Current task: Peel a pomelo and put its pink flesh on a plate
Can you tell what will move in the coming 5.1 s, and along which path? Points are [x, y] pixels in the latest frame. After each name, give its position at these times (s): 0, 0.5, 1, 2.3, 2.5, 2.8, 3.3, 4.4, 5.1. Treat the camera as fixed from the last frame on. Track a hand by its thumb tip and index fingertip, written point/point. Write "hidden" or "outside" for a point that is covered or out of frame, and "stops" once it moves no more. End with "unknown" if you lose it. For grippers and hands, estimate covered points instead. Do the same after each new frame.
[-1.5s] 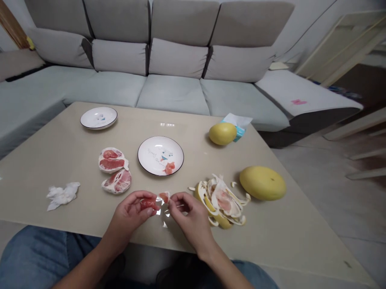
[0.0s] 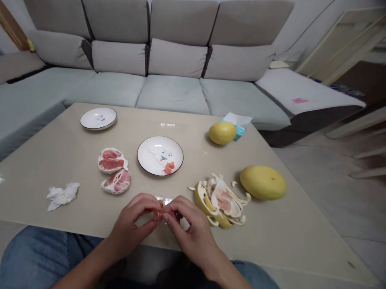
left hand: [159, 218]/[162, 212] [158, 218]/[161, 207] [160, 217]/[157, 201] [162, 221]/[162, 209] [162, 220]/[164, 213] [163, 220]/[162, 210] [164, 220]/[162, 204] [166, 215]/[161, 203] [165, 211]/[166, 209]
right hand: [165, 213]/[165, 219] [170, 217]/[166, 225] [167, 215]/[161, 211] [170, 212]/[165, 213] [170, 213]/[166, 217] [174, 213]/[172, 220] [194, 191]/[194, 200] [191, 196]/[190, 180] [168, 209]/[166, 210]

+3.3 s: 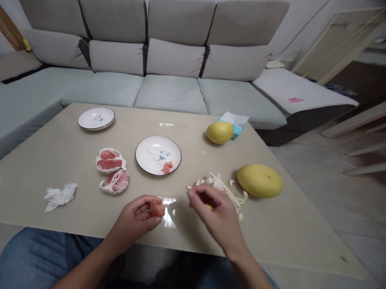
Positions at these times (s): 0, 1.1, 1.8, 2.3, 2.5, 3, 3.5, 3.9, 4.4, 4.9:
pink pomelo flesh chunk: [157, 210] [159, 208] [162, 211] [159, 207] [156, 201] [143, 194] [154, 202] [158, 207] [153, 207] [160, 159]
left hand: [162, 219]/[160, 204] [164, 214]/[159, 203] [163, 210]/[164, 208] [158, 203]/[158, 200] [154, 198]/[156, 198] [146, 197]/[147, 190] [156, 204]/[154, 201] [159, 211]/[155, 207] [154, 204]/[153, 203] [165, 163]/[165, 163]
right hand: [191, 190]/[191, 199] [188, 195]/[187, 179] [166, 208]/[164, 209] [172, 200]/[172, 202] [176, 190]/[175, 192] [167, 164]/[164, 160] [157, 208]/[155, 199] [159, 213]/[156, 207] [169, 204]/[167, 199] [177, 162]/[172, 161]

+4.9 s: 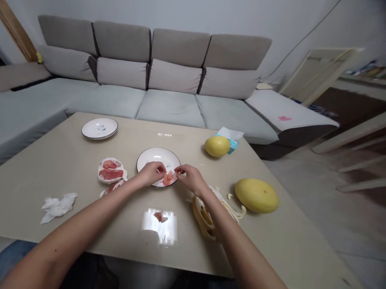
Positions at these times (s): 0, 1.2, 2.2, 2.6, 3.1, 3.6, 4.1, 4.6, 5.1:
pink pomelo flesh chunk: [162, 171] [165, 179] [168, 164] stops
pomelo piece with white membrane: [159, 217] [159, 217] [159, 217] [157, 215] [157, 220] [159, 227] [159, 225] [160, 226] [168, 228]
left hand: [166, 175]/[166, 175] [165, 179]/[167, 180] [162, 168]/[168, 167] [153, 222]/[156, 211] [155, 219]/[156, 213] [164, 233]/[162, 223] [161, 225]/[161, 210] [161, 230]/[166, 221] [163, 231]/[167, 232]
right hand: [177, 174]/[173, 173] [177, 219]/[170, 219] [173, 218]/[169, 214] [163, 218]/[159, 214] [164, 229]/[160, 223] [169, 231]/[167, 237] [166, 227]/[164, 231] [169, 232]/[164, 227] [174, 231]/[169, 235]

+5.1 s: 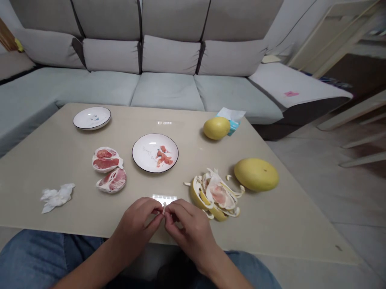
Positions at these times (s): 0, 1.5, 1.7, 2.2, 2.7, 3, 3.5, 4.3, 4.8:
pomelo piece with white membrane: [163, 210] [161, 217] [162, 215] [160, 208] [159, 202] [161, 205] [165, 210] [163, 211] [161, 208]
left hand: [159, 213]/[163, 214] [156, 213]/[162, 220] [156, 211]/[161, 217] [158, 210]/[163, 217] [152, 198]/[157, 201] [154, 202]/[160, 203] [161, 208]/[167, 212] [159, 208]/[164, 211] [156, 203]/[160, 206]
right hand: [169, 213]/[165, 217] [168, 216]/[165, 222] [166, 214]/[162, 218] [168, 211]/[164, 219] [174, 202]/[170, 204] [168, 205]/[162, 205] [170, 208]/[164, 213] [168, 209]/[164, 214] [167, 204]/[162, 206]

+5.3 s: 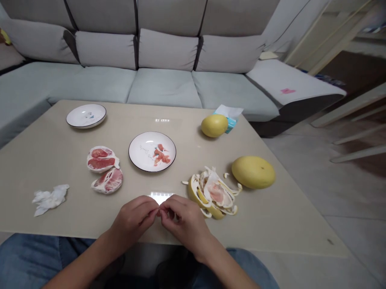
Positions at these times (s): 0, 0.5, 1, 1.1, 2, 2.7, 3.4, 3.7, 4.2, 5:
pomelo piece with white membrane: [159, 212] [158, 215] [158, 220] [159, 223] [159, 208] [157, 211] [147, 200] [150, 199] [154, 198] [160, 202]
left hand: [154, 208]/[161, 211] [153, 209]/[159, 212] [160, 212]/[158, 216] [162, 213]/[158, 217] [155, 206]/[160, 211] [155, 208]/[160, 213] [144, 194]/[148, 199] [148, 194]/[152, 197] [153, 190]/[152, 194] [155, 192]/[153, 198]
right hand: [165, 210]/[161, 215] [163, 211]/[162, 216] [163, 218]/[161, 221] [164, 220]/[163, 223] [163, 207]/[159, 208] [164, 208]/[161, 214] [175, 194]/[171, 197] [167, 196]/[163, 199] [195, 186]/[189, 183] [167, 201]/[166, 207]

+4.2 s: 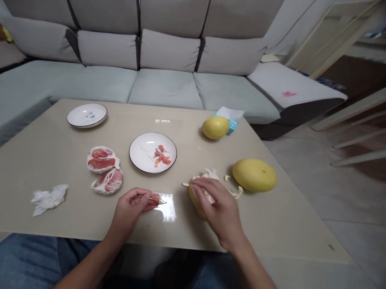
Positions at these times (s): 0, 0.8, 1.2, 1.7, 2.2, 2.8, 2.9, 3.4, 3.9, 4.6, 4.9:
pomelo piece with white membrane: [155, 200] [161, 204] [162, 205] [163, 205] [163, 205] [163, 205] [162, 205] [158, 195] [164, 204] [162, 212] [160, 210]
left hand: [154, 192]/[153, 196] [156, 194]/[154, 200] [157, 198]/[155, 205] [158, 198]/[163, 201] [160, 203]/[160, 205] [159, 202]/[159, 207] [159, 201]/[159, 206] [151, 193]/[153, 197] [159, 199]/[160, 204] [159, 206]/[160, 213] [156, 203]/[158, 211]
right hand: [196, 188]/[191, 185] [168, 203]/[167, 209] [167, 201]/[165, 207] [167, 198]/[165, 203] [166, 198]/[167, 207] [164, 201]/[163, 211] [163, 201]/[162, 210] [177, 197]/[171, 192] [162, 212]/[162, 195] [163, 215]/[165, 209] [165, 212]/[165, 205]

